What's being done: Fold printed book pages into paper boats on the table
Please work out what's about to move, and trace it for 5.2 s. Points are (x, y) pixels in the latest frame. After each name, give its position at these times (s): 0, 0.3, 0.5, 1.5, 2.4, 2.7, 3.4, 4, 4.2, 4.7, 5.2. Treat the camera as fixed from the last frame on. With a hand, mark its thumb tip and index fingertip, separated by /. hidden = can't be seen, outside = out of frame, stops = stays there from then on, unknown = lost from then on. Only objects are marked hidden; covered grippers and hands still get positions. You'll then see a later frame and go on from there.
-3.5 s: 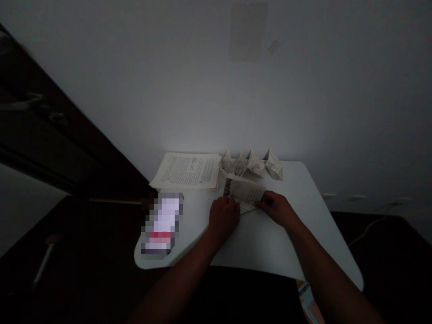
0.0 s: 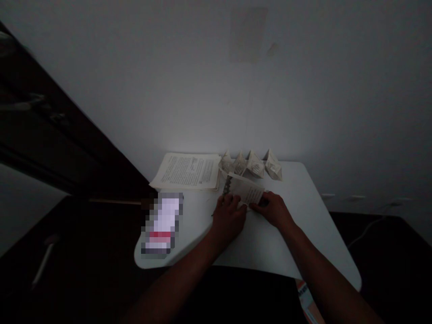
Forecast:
left hand: (245, 211)/(245, 209) (247, 212)/(247, 210) (243, 215)/(246, 212) (221, 225)/(227, 221) (234, 222)/(239, 215) (242, 219)/(248, 212) (228, 224)/(236, 218) (219, 228)/(225, 224) (219, 228)/(225, 224) (233, 225)/(238, 217) (248, 222)/(251, 212)

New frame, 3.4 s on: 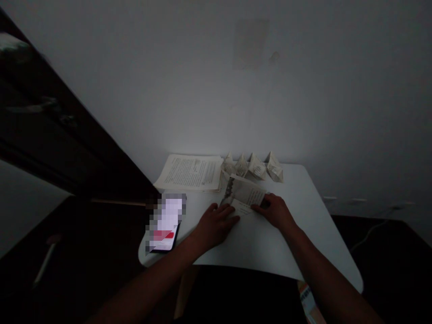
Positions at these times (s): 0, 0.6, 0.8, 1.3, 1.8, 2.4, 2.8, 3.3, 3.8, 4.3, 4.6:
left hand: (231, 225)/(239, 219) (221, 229)/(228, 225) (222, 229)/(227, 225) (235, 226)/(241, 218) (250, 223)/(253, 213) (254, 223)/(257, 210) (255, 223)/(258, 209) (248, 228)/(250, 216) (236, 228)/(239, 219) (226, 231)/(230, 222) (222, 232)/(225, 224)

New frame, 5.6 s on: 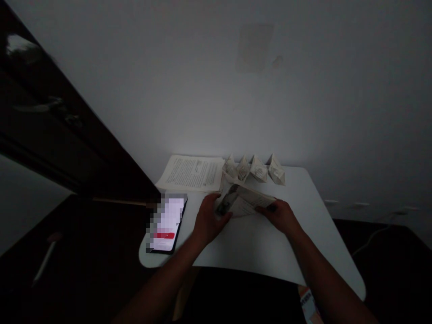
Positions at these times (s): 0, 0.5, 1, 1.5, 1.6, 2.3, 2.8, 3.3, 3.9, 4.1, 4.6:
partly folded printed book page: (243, 200) (248, 194) (248, 209) (247, 227) (246, 226) (244, 214) (246, 211) stops
left hand: (228, 213)/(221, 197) (233, 208)/(223, 192) (232, 206)/(230, 191) (236, 219)/(238, 217) (233, 223)/(237, 221) (234, 223)/(233, 222) (234, 218)/(228, 217) (234, 216)/(227, 217) (234, 217)/(226, 216) (233, 217)/(225, 215) (258, 222)/(251, 217)
right hand: (257, 208)/(259, 205) (260, 207)/(261, 202) (263, 213)/(262, 212) (269, 227)/(261, 228) (268, 227)/(257, 228) (262, 227)/(259, 224) (261, 223)/(264, 225) (261, 220)/(264, 225) (263, 221)/(267, 225) (264, 221)/(270, 224) (264, 220)/(268, 222)

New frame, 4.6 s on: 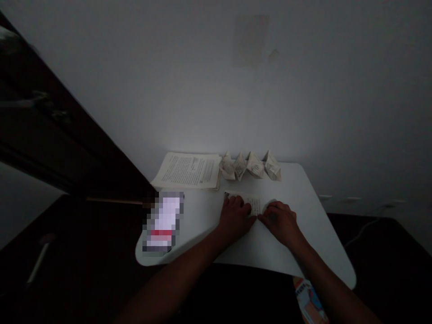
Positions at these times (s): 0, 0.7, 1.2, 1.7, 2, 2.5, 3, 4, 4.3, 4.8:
left hand: (255, 218)/(248, 213) (238, 217)/(232, 213) (223, 213)/(219, 211) (227, 213)/(224, 208) (254, 218)/(246, 212) (255, 220)/(247, 212) (244, 218)/(239, 213) (218, 213)/(227, 209) (225, 213)/(228, 205) (227, 212)/(227, 203)
right hand: (260, 216)/(264, 217) (261, 216)/(265, 218) (260, 216)/(265, 218) (260, 216)/(265, 218) (260, 215)/(265, 217) (260, 216)/(265, 218) (260, 216)/(265, 217) (260, 216)/(264, 216) (257, 210)/(261, 201) (258, 211)/(258, 208)

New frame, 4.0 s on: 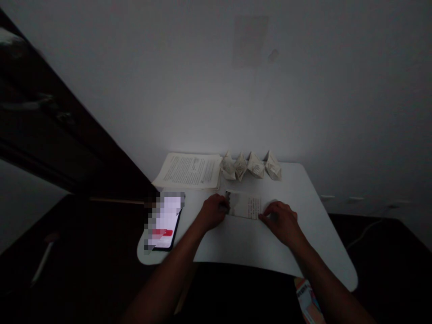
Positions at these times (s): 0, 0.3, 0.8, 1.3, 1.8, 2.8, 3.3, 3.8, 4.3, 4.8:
partly folded printed book page: (244, 205) (244, 205) (245, 204) (244, 202) (237, 213) (244, 215) (244, 213) stops
left hand: (219, 213)/(228, 209) (226, 213)/(228, 205) (227, 212)/(227, 203) (225, 212)/(223, 194) (223, 216)/(230, 212) (233, 245)/(247, 228) (248, 233)/(251, 220) (248, 233)/(253, 226) stops
right hand: (261, 216)/(265, 216) (258, 210)/(262, 201) (259, 211)/(259, 208) (262, 213)/(263, 210) (252, 233)/(249, 224) (254, 221)/(254, 214) (256, 228)/(252, 225) (257, 229)/(252, 219) (257, 213)/(253, 203) (256, 202)/(253, 193)

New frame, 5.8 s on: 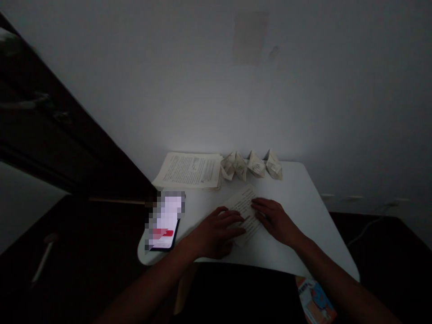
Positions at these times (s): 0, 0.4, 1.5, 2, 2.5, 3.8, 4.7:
partly folded printed book page: (243, 213) (242, 212) (241, 212) (241, 208) (242, 204) (244, 206) (241, 210)
left hand: (233, 243)/(247, 233) (246, 239)/(252, 226) (234, 242)/(238, 228) (241, 230)/(245, 229) (238, 218)/(239, 217) (236, 206)/(233, 208) (236, 205)/(233, 204)
right hand: (258, 215)/(252, 206) (258, 215)/(251, 205) (255, 216)/(249, 202) (255, 216)/(249, 202) (255, 217)/(249, 202) (255, 218)/(249, 203) (248, 214)/(245, 212)

